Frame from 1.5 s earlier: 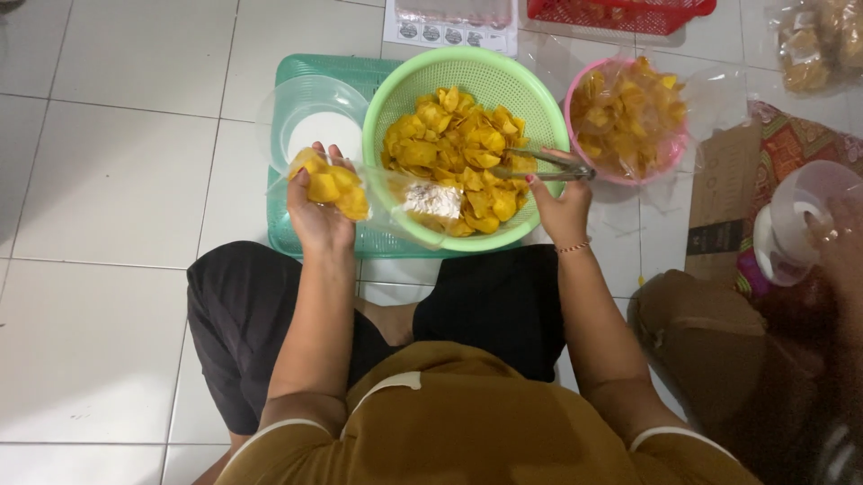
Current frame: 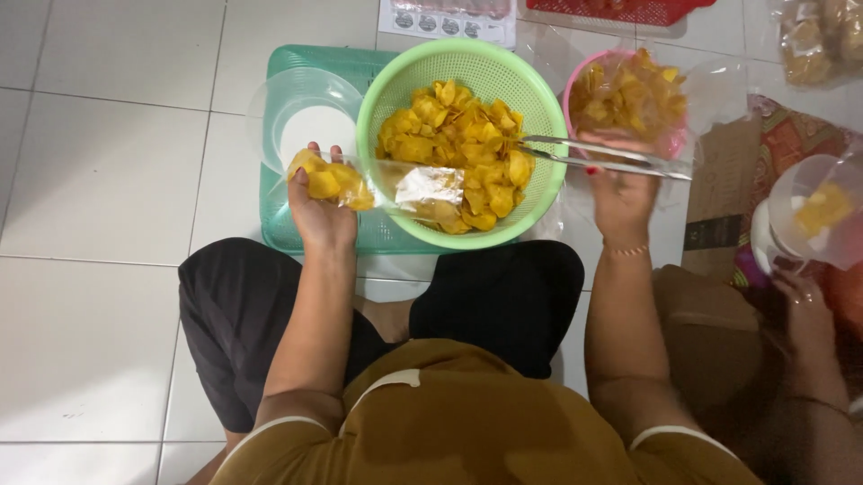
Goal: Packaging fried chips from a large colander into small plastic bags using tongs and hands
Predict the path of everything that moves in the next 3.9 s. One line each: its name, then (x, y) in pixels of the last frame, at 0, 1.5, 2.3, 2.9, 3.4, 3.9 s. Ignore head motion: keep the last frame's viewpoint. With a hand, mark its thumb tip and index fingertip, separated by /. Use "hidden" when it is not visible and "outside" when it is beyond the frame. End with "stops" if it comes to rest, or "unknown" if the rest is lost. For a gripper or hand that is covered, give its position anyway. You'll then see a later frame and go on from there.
small clear plastic bag of chips: (372, 185) (407, 190) (404, 187) (391, 184) (395, 185) (388, 183)
metal tongs: (604, 156) (493, 223) (537, 219) (576, 188) (532, 200) (523, 202)
left hand: (300, 170)/(310, 147) (369, 175)/(375, 149) (354, 167)/(364, 149) (328, 164)/(338, 146) stops
right hand: (587, 163)/(603, 146) (477, 233)/(498, 220) (520, 228)/(549, 209) (556, 203)/(585, 178) (506, 216)/(539, 181) (497, 217)/(531, 182)

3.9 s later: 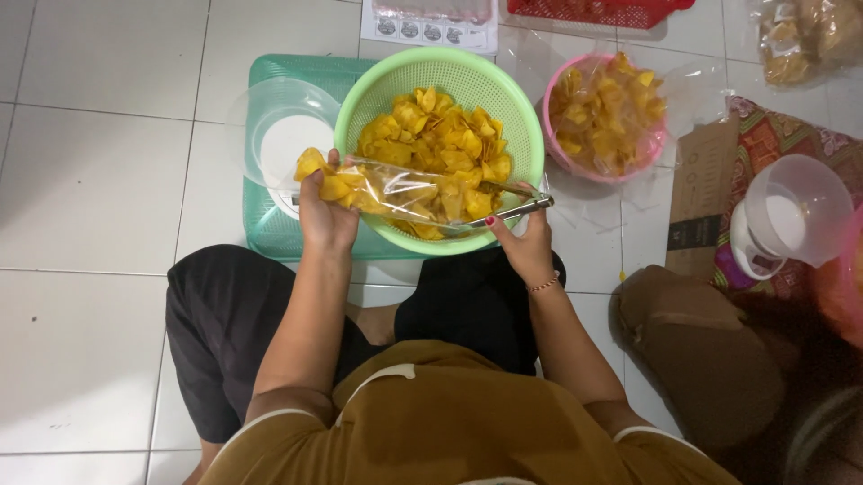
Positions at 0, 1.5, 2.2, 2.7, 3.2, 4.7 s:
small clear plastic bag of chips: (378, 189) (354, 191) (353, 188) (344, 186) (336, 174) (371, 186)
metal tongs: (510, 205) (524, 152) (549, 123) (558, 136) (542, 134) (470, 203)
left hand: (321, 173)/(331, 153) (283, 167)/(292, 148) (286, 170)/(294, 144) (276, 169)/(286, 141) (259, 168)/(274, 143) (305, 176)/(339, 148)
right hand: (485, 220)/(518, 185) (499, 162)/(523, 135) (517, 130)/(530, 108) (536, 144)/(560, 120) (523, 135)/(542, 125) (442, 209)/(468, 191)

